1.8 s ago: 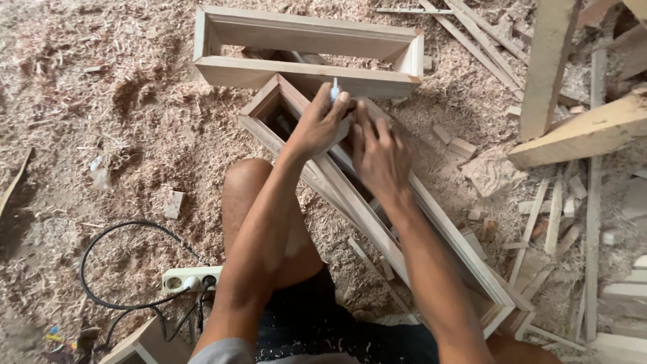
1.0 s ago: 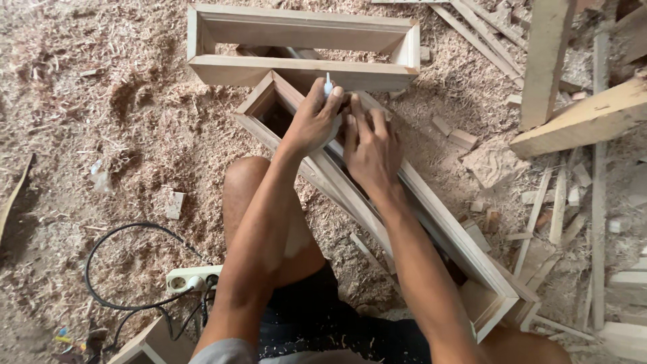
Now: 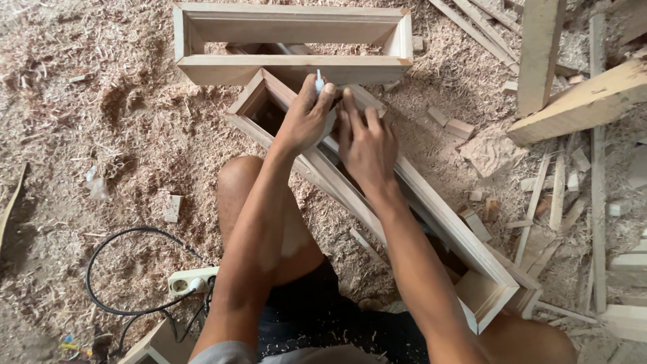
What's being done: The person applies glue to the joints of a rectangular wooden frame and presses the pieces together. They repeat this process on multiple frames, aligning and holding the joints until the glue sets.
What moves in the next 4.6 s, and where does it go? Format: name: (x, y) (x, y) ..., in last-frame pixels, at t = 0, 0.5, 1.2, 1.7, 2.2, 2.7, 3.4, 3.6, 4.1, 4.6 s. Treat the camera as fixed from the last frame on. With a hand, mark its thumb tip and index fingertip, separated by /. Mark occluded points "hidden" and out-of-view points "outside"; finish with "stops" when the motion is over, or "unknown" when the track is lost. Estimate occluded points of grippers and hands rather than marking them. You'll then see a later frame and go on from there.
small white glue bottle: (319, 85) (319, 85) (316, 83) (313, 84) (315, 85) (311, 83) (365, 107) (384, 106) (372, 108) (370, 106)
left hand: (332, 86)/(330, 91) (331, 85)/(329, 90) (327, 84)/(329, 92) (324, 83)/(329, 85) (326, 85)/(328, 92) (322, 83)/(321, 88) (341, 105)/(340, 71) (310, 95)/(308, 88) (317, 109)/(314, 113) (317, 108)/(314, 112)
right hand: (345, 119)/(350, 96) (348, 119)/(354, 99) (341, 124)/(348, 98) (339, 118)/(341, 103) (339, 116)/(342, 93) (365, 113)/(369, 94) (361, 121)/(355, 118) (382, 114)/(380, 110) (370, 108)/(375, 108) (367, 104)/(373, 106)

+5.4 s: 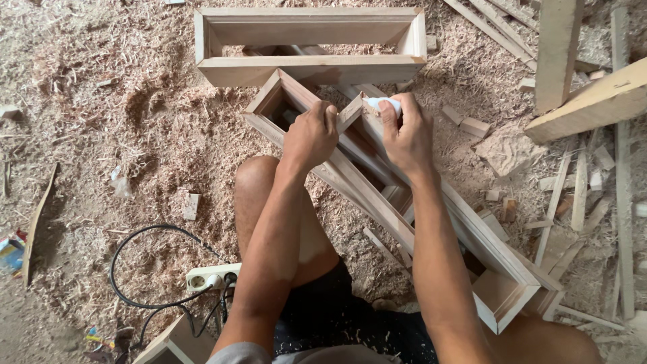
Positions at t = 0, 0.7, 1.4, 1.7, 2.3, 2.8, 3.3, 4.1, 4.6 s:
small white glue bottle: (384, 104) (363, 99) (267, 142) (259, 161) (273, 177) (296, 168) (311, 173) stops
left hand: (331, 105)/(329, 110) (366, 113)/(361, 94) (282, 133)/(279, 135) (273, 148)/(271, 149) (285, 166)/(290, 160) (306, 159)/(297, 138) (318, 162)/(302, 142) stops
right hand: (383, 103)/(388, 108) (377, 108)/(364, 102) (507, 176)/(506, 175) (518, 163)/(530, 145) (528, 130)/(530, 133) (511, 103)/(507, 107) (327, 143)/(330, 141) (330, 159)/(322, 129) (339, 159)/(318, 138)

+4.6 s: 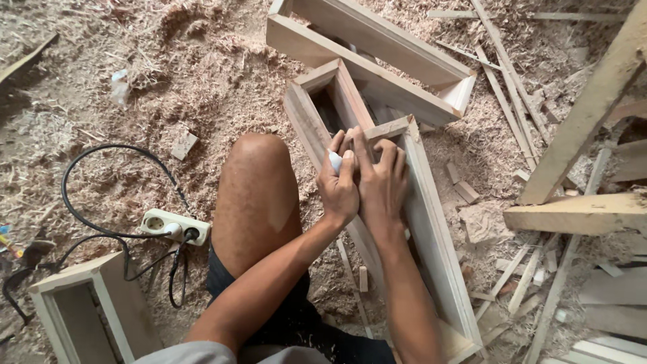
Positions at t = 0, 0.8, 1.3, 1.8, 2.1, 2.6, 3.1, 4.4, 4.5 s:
small white glue bottle: (335, 161) (332, 160) (336, 161) (342, 162) (340, 162) (339, 161) (348, 159) (376, 151) (376, 151)
left hand: (347, 154)/(339, 132) (345, 154)/(339, 133) (347, 154)/(341, 132) (352, 156)/(341, 131) (351, 155)/(342, 132) (351, 154)/(340, 129) (357, 151)/(340, 122) (311, 133)/(307, 114) (311, 133)/(308, 115)
right hand: (363, 163)/(356, 135) (351, 164)/(369, 131) (356, 164)/(361, 138) (359, 162)/(361, 131) (355, 162)/(362, 135) (355, 161)/(361, 130) (364, 185)/(382, 142) (373, 153)/(378, 148) (371, 153)/(377, 149)

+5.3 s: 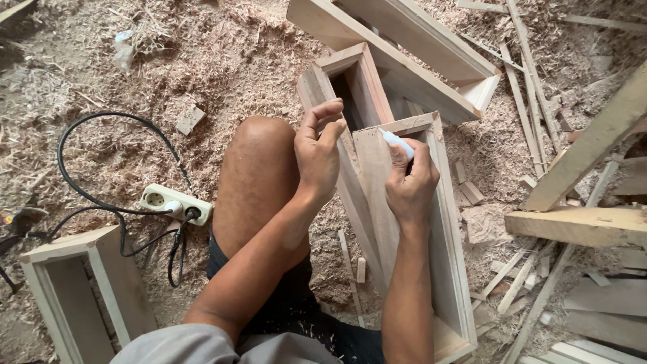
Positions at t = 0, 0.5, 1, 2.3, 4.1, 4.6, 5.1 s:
small white glue bottle: (398, 145) (399, 144) (403, 148) (434, 210) (437, 200) (449, 211) (449, 209)
rectangular wooden frame: (422, 238) (422, 238) (422, 238) (422, 238) (422, 238) (422, 238) (413, 216)
left hand: (340, 123)/(340, 107) (343, 124)/(342, 107) (342, 123)/(343, 106) (436, 219)/(435, 210) (445, 206)/(437, 193) (461, 219)/(448, 210) (458, 217)/(450, 206)
right hand: (395, 144)/(400, 144) (394, 143)/(401, 143) (401, 146)/(405, 148) (536, 274)/(529, 270) (507, 281)/(500, 286) outside (419, 363)/outside

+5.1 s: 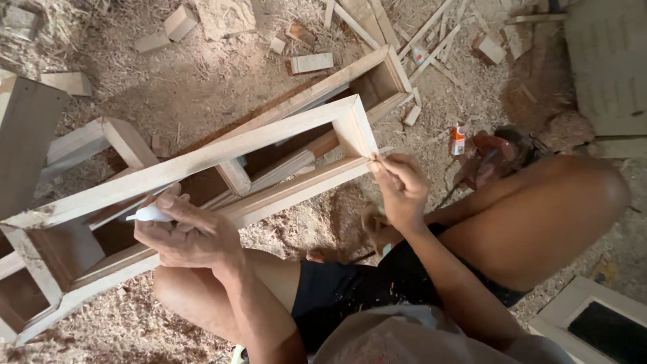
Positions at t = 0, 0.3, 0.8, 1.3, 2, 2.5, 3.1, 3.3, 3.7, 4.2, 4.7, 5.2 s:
small white glue bottle: (154, 213) (154, 214) (149, 209) (143, 204) (143, 201) (140, 202) (135, 204) (133, 206) (137, 209) (301, 190) (386, 211) (418, 156)
rectangular wooden frame: (200, 190) (204, 191) (208, 188) (205, 191) (211, 192) (216, 189) (230, 182) (235, 180) (240, 179) stops
left hand: (160, 202)/(153, 198) (163, 203)/(153, 201) (160, 200)/(145, 196) (156, 198)/(142, 193) (157, 193)/(143, 191) (155, 194)/(141, 193) (149, 192)/(133, 197) (148, 191)/(129, 199) (153, 192)/(126, 199) (313, 188)/(305, 177) (401, 218)/(392, 193) (295, 170)/(291, 164)
right hand: (376, 167)/(378, 158) (379, 165)/(377, 155) (380, 160)/(377, 153) (365, 149)/(371, 142) (377, 153)/(374, 153) (374, 156)/(372, 152) (376, 158)/(372, 155) (379, 159)/(373, 155) (373, 151)/(369, 153) (415, 132)/(414, 126) (398, 215)/(384, 203) (418, 159)/(417, 150)

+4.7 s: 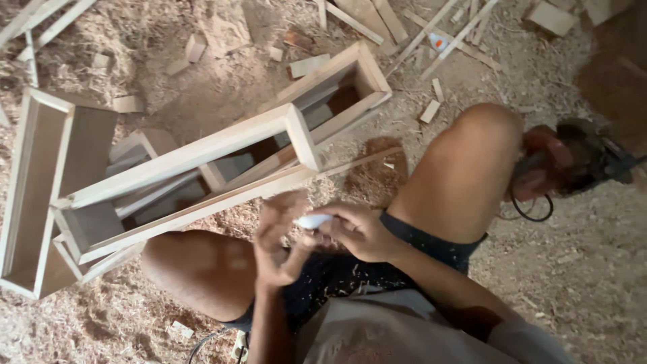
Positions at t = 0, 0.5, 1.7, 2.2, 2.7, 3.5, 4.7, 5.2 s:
small white glue bottle: (314, 220) (340, 167) (329, 167) (327, 165) (334, 168) (281, 177) (181, 162) (191, 164)
rectangular wooden frame: (189, 184) (178, 186) (166, 193) (165, 193) (164, 194) (167, 193) (136, 188) (144, 190)
left hand: (309, 231)/(305, 204) (229, 176)/(232, 171) (229, 177)/(229, 171) (230, 177)/(230, 171) (229, 177)/(230, 171) (283, 188)/(286, 171) (189, 158)/(169, 157) (198, 159)/(180, 158)
right hand: (326, 226)/(315, 213) (340, 170)/(340, 160) (329, 167)/(328, 160) (326, 164)/(326, 156) (331, 167)/(334, 161) (295, 179)/(288, 174) (248, 45)/(239, 35) (253, 40)/(240, 39)

